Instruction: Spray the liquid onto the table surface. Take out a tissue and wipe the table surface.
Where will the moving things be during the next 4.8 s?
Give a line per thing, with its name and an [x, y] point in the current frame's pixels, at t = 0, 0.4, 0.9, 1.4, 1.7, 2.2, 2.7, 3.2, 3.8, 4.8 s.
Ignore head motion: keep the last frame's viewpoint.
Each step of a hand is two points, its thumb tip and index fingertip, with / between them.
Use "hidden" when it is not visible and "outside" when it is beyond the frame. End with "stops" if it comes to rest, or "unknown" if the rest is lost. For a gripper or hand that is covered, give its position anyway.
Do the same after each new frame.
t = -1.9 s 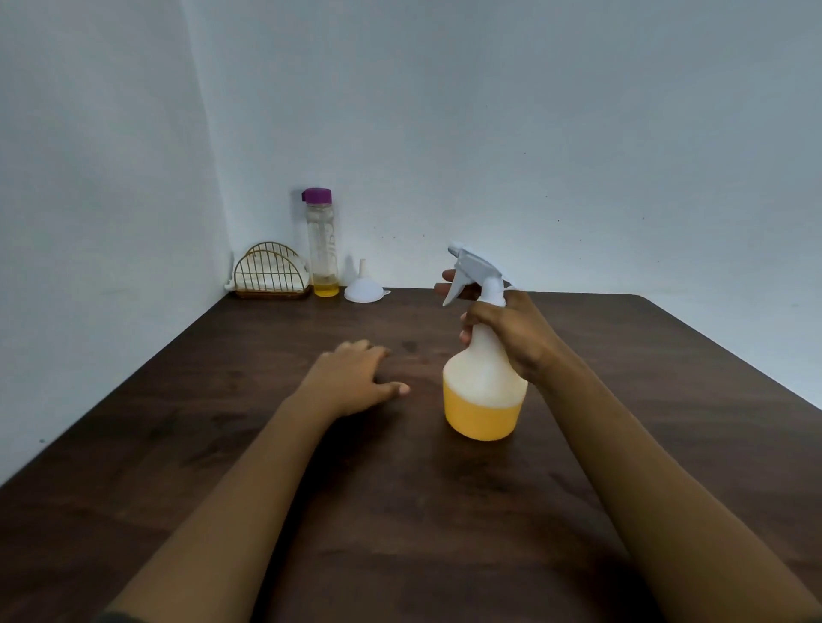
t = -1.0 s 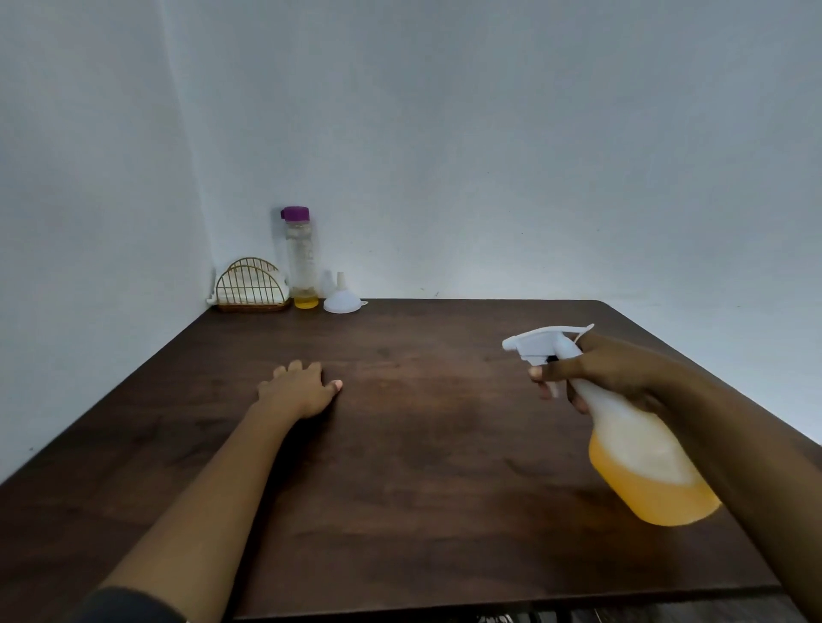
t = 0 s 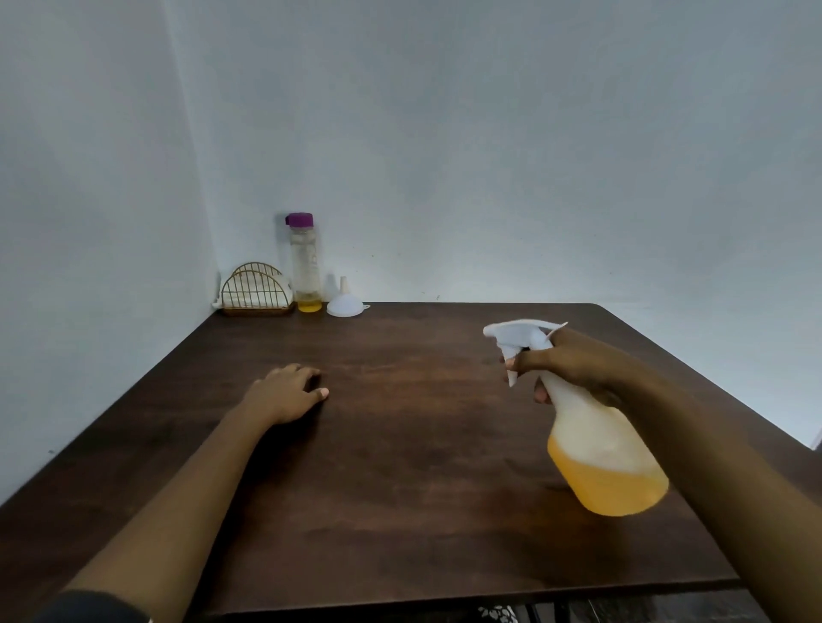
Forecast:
white spray bottle with yellow liquid: [591, 426] [483, 344] [419, 333] [421, 336] [406, 300] [390, 281] stops
left hand: [326, 390]/[317, 368] [332, 384]/[318, 366] [332, 381]/[317, 365] [332, 381]/[318, 364] [332, 378]/[315, 359] [335, 380]/[316, 357] [334, 379]/[316, 356] [334, 381]/[314, 358] [264, 277]/[261, 241] [248, 287]/[258, 260]
right hand: [506, 363]/[491, 350] [452, 285]/[450, 282] [405, 298]/[408, 291] [402, 320]/[416, 308] [389, 286]/[405, 278] [378, 269]/[395, 260] [384, 265]/[401, 255] [371, 275]/[398, 262] [293, 266]/[285, 263] [274, 269]/[266, 259]

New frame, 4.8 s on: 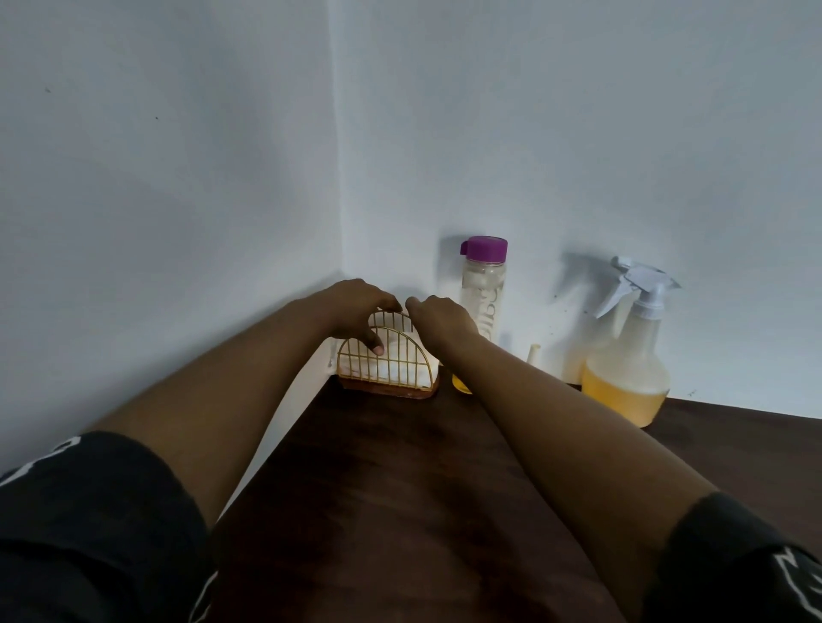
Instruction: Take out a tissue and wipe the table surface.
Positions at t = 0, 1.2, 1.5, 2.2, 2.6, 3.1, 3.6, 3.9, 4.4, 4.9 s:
white folded tissue: hidden hidden [423, 317] outside hidden hidden hidden hidden hidden outside
left hand: [387, 349]/[401, 304] [382, 346]/[398, 301] [392, 361]/[392, 286] outside unknown
right hand: [426, 323]/[414, 305] [431, 319]/[424, 309] [438, 278]/[434, 280] outside unknown

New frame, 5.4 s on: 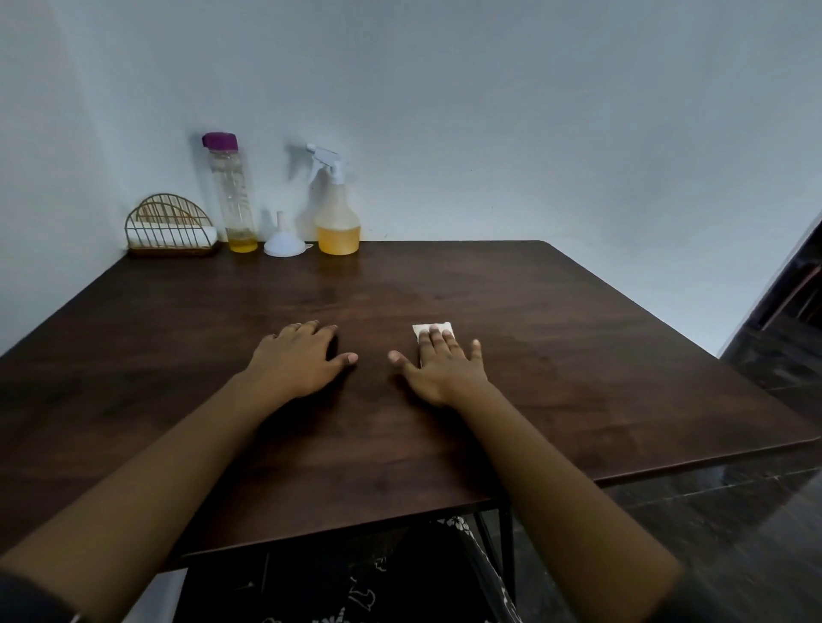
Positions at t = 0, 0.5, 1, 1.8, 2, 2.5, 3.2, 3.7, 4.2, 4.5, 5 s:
white folded tissue: [434, 337] [427, 323] [451, 310] [411, 292] [460, 286] [432, 282] [332, 282] [361, 288] [358, 296] [391, 301] [383, 312]
left hand: [355, 353]/[332, 319] [348, 350]/[326, 321] [347, 350]/[326, 321] [294, 306]/[277, 289] [282, 309]/[265, 292] [280, 311]/[264, 293] [265, 308]/[260, 292] [265, 308]/[260, 291] [264, 309]/[260, 293] [266, 309]/[258, 293] [259, 335]/[252, 310]
right hand: [393, 355]/[425, 328] [391, 333]/[421, 313] [418, 316]/[444, 303] [380, 299]/[406, 285] [431, 288]/[461, 280] [403, 283]/[432, 277] [296, 292]/[327, 278] [323, 295]/[357, 284] [315, 302]/[354, 291] [357, 303]/[389, 292] [348, 317]/[381, 303]

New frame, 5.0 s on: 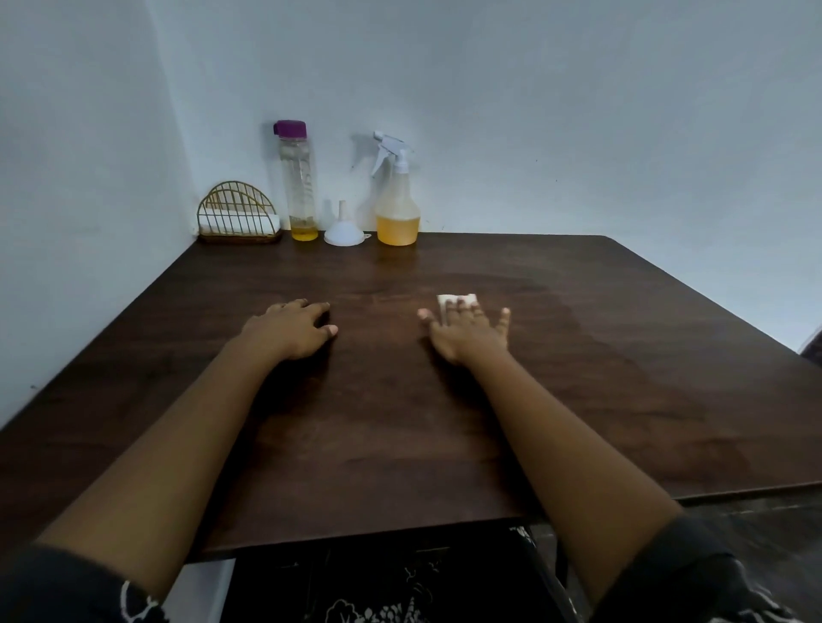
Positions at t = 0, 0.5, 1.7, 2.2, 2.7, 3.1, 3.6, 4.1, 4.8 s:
white folded tissue: [457, 306] [469, 326] [522, 375] [532, 392] [439, 387] [413, 386] [408, 351] [408, 330] [314, 310]
left hand: [333, 324]/[323, 299] [333, 334]/[324, 309] [340, 339]/[329, 310] [318, 348]/[300, 319] [242, 333]/[246, 313] [232, 331]/[235, 311] [244, 329]/[236, 310] [256, 315]/[248, 297] [255, 313]/[249, 296]
right hand: [423, 310]/[451, 296] [430, 333]/[462, 314] [466, 398]/[510, 363] [466, 423]/[520, 376] [361, 425]/[436, 373] [347, 424]/[417, 373] [343, 372]/[410, 344] [347, 343]/[408, 325] [245, 326]/[309, 308]

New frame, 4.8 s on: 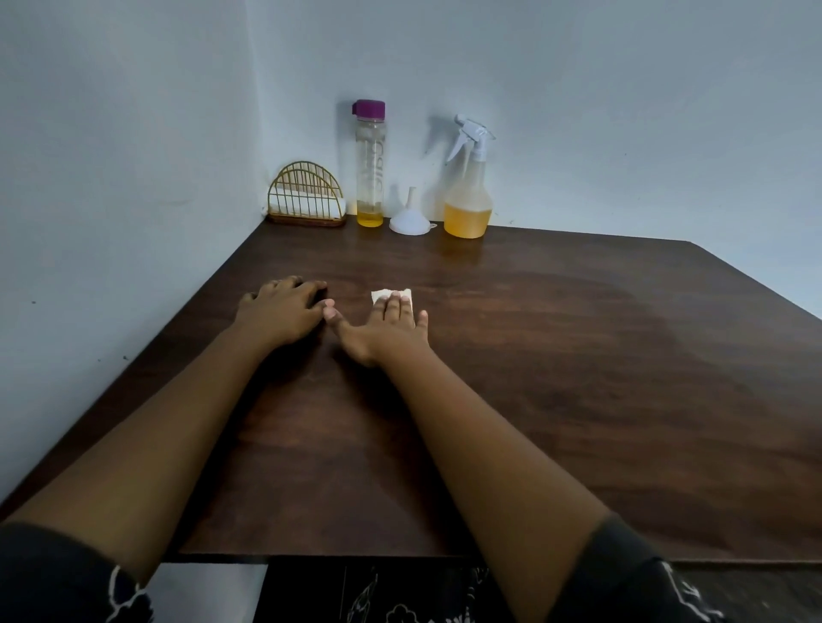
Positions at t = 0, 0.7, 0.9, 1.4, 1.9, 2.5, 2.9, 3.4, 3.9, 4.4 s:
white folded tissue: [392, 301] [451, 276] [466, 276] [401, 275] [343, 306] [344, 297] [289, 320] [283, 344] [299, 387] [335, 416]
left hand: [329, 299]/[322, 280] [328, 299]/[319, 277] [328, 299]/[320, 277] [233, 301]/[247, 282] [235, 298]/[246, 276] [220, 326]/[215, 298] [161, 375]/[171, 358] [112, 386]/[141, 351] [125, 388]/[154, 359] [150, 399]/[171, 369]
right hand: [325, 312]/[383, 297] [404, 277]/[449, 272] [409, 274]/[459, 273] [355, 275]/[401, 270] [321, 274]/[343, 271] [326, 292]/[361, 271] [265, 317]/[303, 289] [251, 344]/[298, 308] [263, 389]/[319, 338] [299, 421]/[357, 362]

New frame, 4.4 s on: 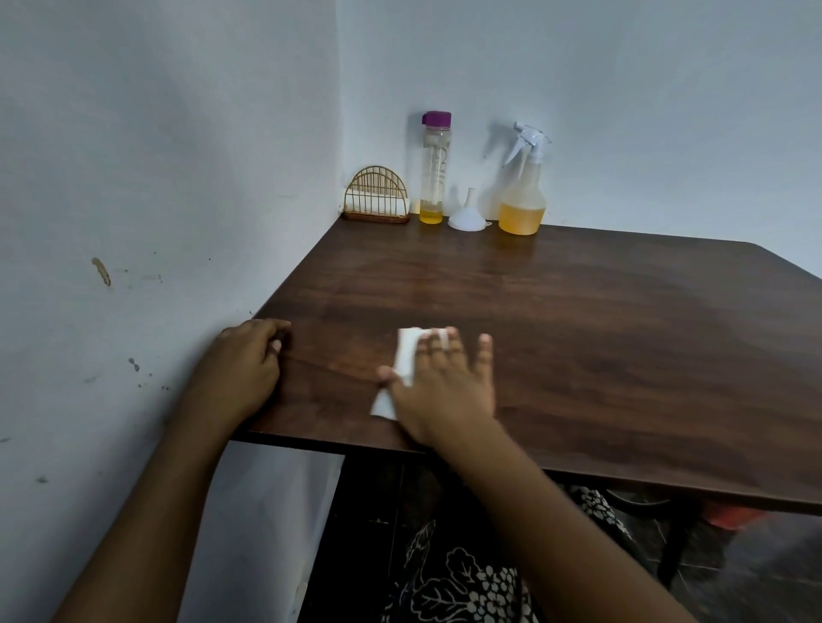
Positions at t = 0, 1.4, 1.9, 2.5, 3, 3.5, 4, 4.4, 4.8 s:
white folded tissue: [411, 365] [611, 319] [452, 273] [493, 265] [567, 288] [461, 323] [574, 342] [585, 371] [637, 358]
left hand: [273, 341]/[285, 322] [411, 285]/[395, 275] [388, 279]/[382, 267] [394, 277]/[385, 265] [387, 279]/[385, 266] [410, 289]/[409, 274] [428, 297]/[430, 279] stops
right hand: [385, 363]/[428, 325] [594, 313]/[633, 301] [437, 269]/[460, 256] [477, 264]/[504, 253] [551, 284]/[577, 273] [439, 320]/[471, 296] [554, 337]/[589, 315] [564, 365]/[594, 335] [556, 368]/[602, 337]

